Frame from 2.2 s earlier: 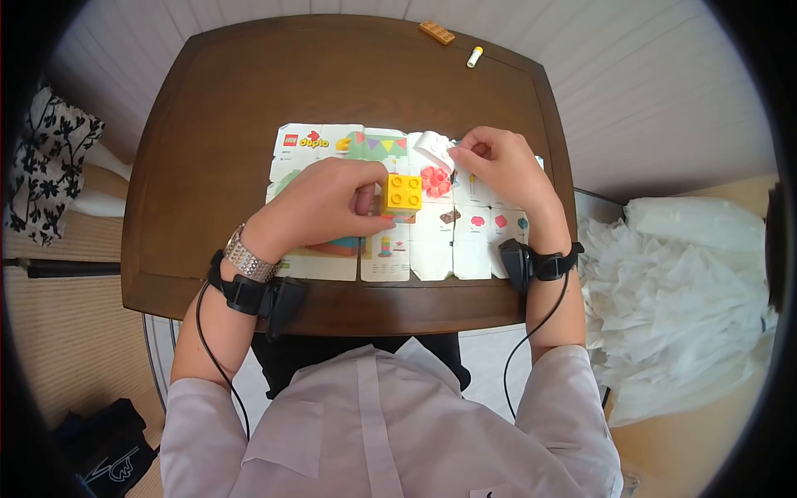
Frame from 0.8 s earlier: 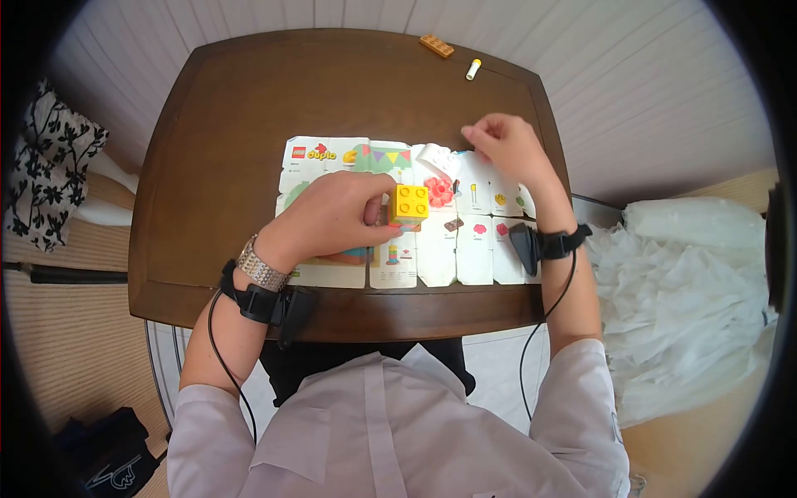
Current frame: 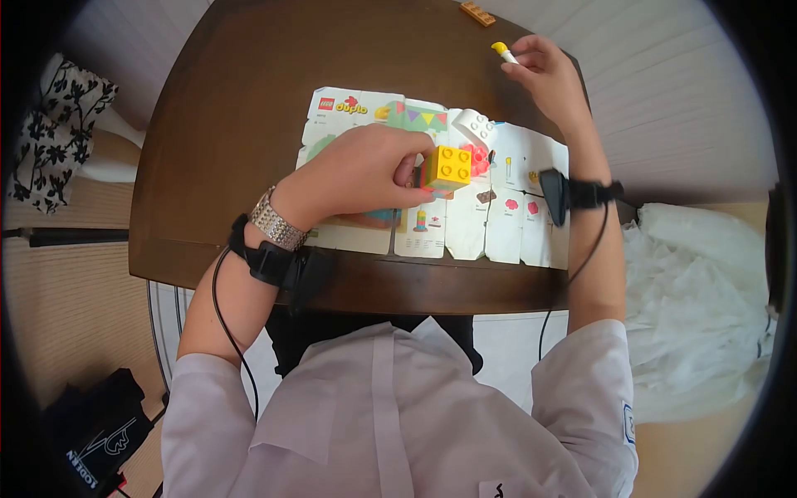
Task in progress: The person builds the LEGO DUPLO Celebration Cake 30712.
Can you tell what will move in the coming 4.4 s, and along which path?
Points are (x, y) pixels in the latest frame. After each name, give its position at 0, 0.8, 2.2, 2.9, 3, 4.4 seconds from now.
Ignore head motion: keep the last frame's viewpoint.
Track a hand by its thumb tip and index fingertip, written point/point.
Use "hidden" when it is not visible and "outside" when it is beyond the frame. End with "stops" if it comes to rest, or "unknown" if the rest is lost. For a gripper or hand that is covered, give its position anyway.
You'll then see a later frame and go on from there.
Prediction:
multicolored brick tower with yellow top: (447, 171) (448, 171) (436, 161) (378, 159) (340, 163) (279, 164)
white toy candle with yellow flame: (504, 54) (518, 142) (439, 118) (364, 100) (312, 117) (257, 139)
left hand: (425, 196)/(410, 172) (430, 195)/(403, 175) (426, 187)/(417, 163) (367, 183)/(361, 157) (335, 187)/(328, 164) (441, 171)/(431, 166)
right hand: (509, 64)/(509, 43) (502, 144)/(502, 111) (518, 123)/(511, 81) (489, 110)/(479, 100) (488, 112)/(478, 101) (470, 161)/(470, 145)

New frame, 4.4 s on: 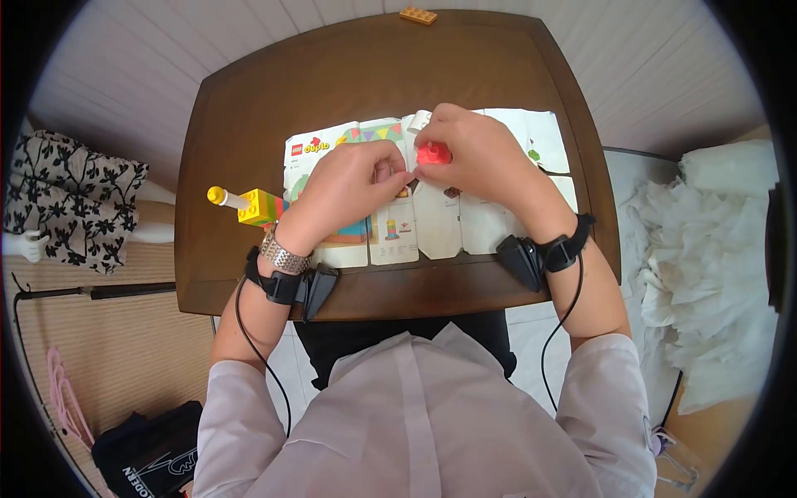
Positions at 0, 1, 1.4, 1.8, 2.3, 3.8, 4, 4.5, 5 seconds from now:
coral pink flower piece: (433, 153) (461, 97) (456, 107) (448, 154) (431, 175) (426, 164) (429, 159) (434, 169) (413, 82)
white rounded brick: (420, 122) (427, 124) (425, 120) (422, 173) (412, 176) (412, 170) (411, 163) (418, 179) (406, 72)
left hand: (403, 178)/(393, 176) (401, 182)/(393, 184) (401, 182)/(392, 180) (405, 190)/(400, 159) (404, 191)/(404, 160) (404, 182)/(402, 158) (403, 174)/(398, 155) (395, 182)/(386, 181) (399, 184)/(389, 183)
right hand: (427, 160)/(427, 144) (430, 135)/(442, 107) (430, 136)/(441, 111) (430, 191)/(437, 164) (423, 182)/(409, 150) (408, 186)/(394, 141) (418, 177)/(404, 133) (417, 185)/(418, 155) (410, 73)/(426, 33)

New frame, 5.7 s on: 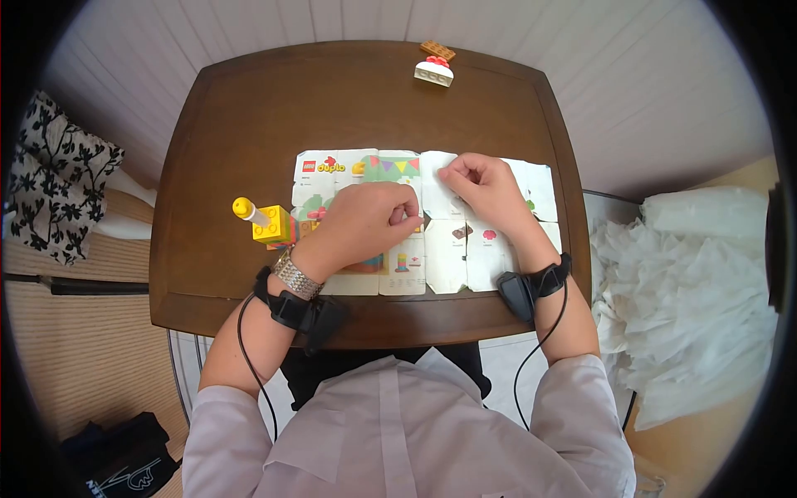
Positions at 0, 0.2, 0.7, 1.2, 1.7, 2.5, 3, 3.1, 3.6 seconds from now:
coral pink flower piece: (437, 62) (437, 62) (436, 62) (438, 93) (440, 186) (438, 195) (430, 196) stops
white rounded brick: (433, 75) (433, 75) (427, 73) (430, 103) (430, 197) (427, 201) (424, 207) stops
left hand: (415, 220)/(406, 218) (414, 220)/(405, 218) (415, 219)/(406, 215) (417, 209)/(408, 203) (419, 180)/(410, 166) (414, 209)/(413, 181) stops
right hand: (442, 171)/(448, 180) (443, 169)/(447, 177) (434, 67)/(450, 50) (431, 106)/(438, 83) (435, 209)/(427, 171) (437, 217)/(429, 162) (474, 389)/(471, 379) (484, 384)/(483, 376) (481, 399)/(482, 378)

